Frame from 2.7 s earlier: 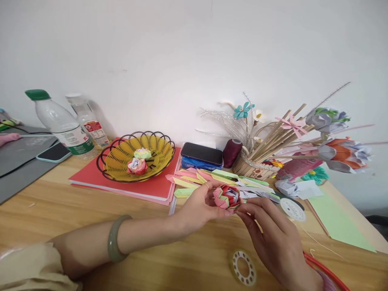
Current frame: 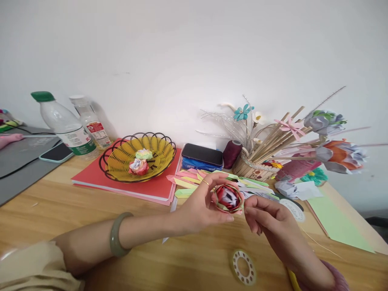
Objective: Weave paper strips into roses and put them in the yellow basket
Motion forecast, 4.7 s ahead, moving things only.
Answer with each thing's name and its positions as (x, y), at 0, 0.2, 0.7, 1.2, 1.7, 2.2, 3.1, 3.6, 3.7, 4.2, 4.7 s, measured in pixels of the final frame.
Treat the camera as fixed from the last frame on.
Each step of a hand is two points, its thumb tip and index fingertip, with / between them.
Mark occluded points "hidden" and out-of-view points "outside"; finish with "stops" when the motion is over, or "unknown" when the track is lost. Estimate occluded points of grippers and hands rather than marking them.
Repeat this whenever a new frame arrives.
pink, green and red paper rose: (227, 198) (226, 197) (230, 202) (224, 197) (226, 202) (226, 207) stops
left hand: (238, 222)/(231, 181) (237, 217)/(231, 183) (235, 202)/(235, 189) (239, 217)/(227, 187) (242, 215)/(231, 191) (244, 222)/(235, 198) (246, 232)/(236, 203) (244, 227)/(235, 202) (244, 228)/(235, 202) (243, 233)/(236, 205) (241, 229)/(233, 203)
right hand: (242, 206)/(245, 215) (240, 207)/(241, 217) (242, 201)/(245, 211) (241, 210)/(243, 211) (240, 209)/(236, 210) (241, 212)/(238, 203) (240, 202)/(239, 213) (246, 210)/(239, 203) (246, 209)/(240, 202) (245, 212)/(239, 210) (238, 203)/(238, 206)

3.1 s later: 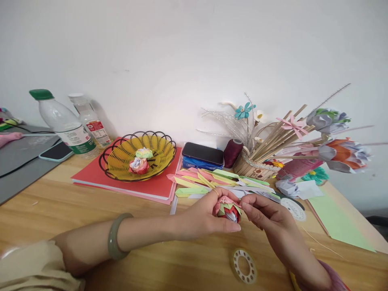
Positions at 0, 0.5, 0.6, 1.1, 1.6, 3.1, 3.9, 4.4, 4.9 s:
left hand: (248, 232)/(237, 203) (245, 226)/(236, 201) (245, 227)/(236, 201) (245, 233)/(237, 204) (242, 229)/(234, 202) (242, 216)/(231, 197) (241, 212)/(231, 197) (240, 217)/(231, 195) (243, 222)/(232, 197)
right hand: (241, 201)/(241, 212) (247, 209)/(240, 202) (247, 208)/(241, 202) (246, 211)/(240, 209) (239, 203)/(239, 205) (236, 205)/(233, 205) (239, 196)/(237, 203) (237, 206)/(232, 201) (240, 207)/(234, 198)

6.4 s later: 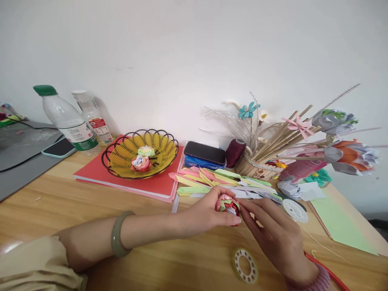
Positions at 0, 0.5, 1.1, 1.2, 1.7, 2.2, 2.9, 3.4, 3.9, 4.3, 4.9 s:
left hand: (244, 223)/(235, 199) (248, 223)/(235, 199) (248, 222)/(235, 198) (248, 220)/(236, 198) (233, 187)/(237, 191) (242, 210)/(241, 190) (245, 219)/(237, 190) (245, 227)/(239, 195) (244, 226)/(236, 194) (247, 227)/(237, 195) (249, 226)/(238, 196)
right hand: (243, 209)/(237, 201) (245, 212)/(236, 203) (240, 201)/(240, 208) (245, 198)/(244, 206) (240, 206)/(240, 206) (247, 204)/(242, 197) (248, 208)/(243, 200) (248, 200)/(245, 209) (246, 210)/(244, 202) (248, 210)/(241, 201) (247, 207)/(240, 201)

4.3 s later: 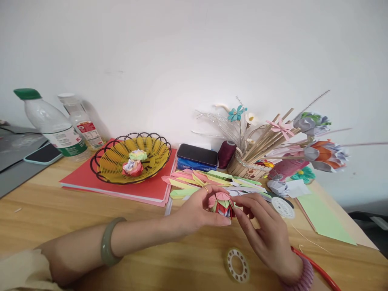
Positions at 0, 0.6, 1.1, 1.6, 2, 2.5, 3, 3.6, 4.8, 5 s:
right hand: (238, 209)/(231, 201) (236, 206)/(230, 201) (236, 205)/(232, 205) (232, 208)/(231, 204) (234, 204)/(231, 204) (242, 207)/(239, 204) (238, 209)/(232, 203) (238, 209)/(230, 201) (237, 208)/(232, 202) (237, 206)/(234, 201)

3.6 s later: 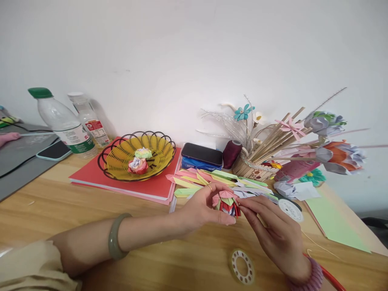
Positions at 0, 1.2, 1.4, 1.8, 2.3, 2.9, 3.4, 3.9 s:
right hand: (244, 210)/(236, 202) (243, 209)/(238, 203) (243, 207)/(240, 201) (245, 207)/(243, 201) (244, 213)/(237, 205) (243, 210)/(239, 204) (242, 211)/(237, 203) (241, 201)/(240, 209)

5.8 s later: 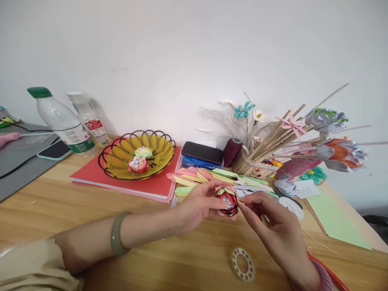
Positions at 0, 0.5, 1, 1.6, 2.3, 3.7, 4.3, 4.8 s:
left hand: (232, 206)/(232, 186) (237, 219)/(233, 190) (238, 220)/(234, 193) (237, 220)/(236, 194) (241, 220)/(234, 192) (240, 222)/(235, 193) (239, 221)/(236, 197) (238, 209)/(231, 193)
right hand: (241, 205)/(239, 204) (241, 208)/(237, 201) (243, 209)/(238, 203) (242, 201)/(241, 207) (244, 204)/(241, 199) (243, 207)/(238, 201) (236, 199)/(236, 206) (246, 189)/(246, 200)

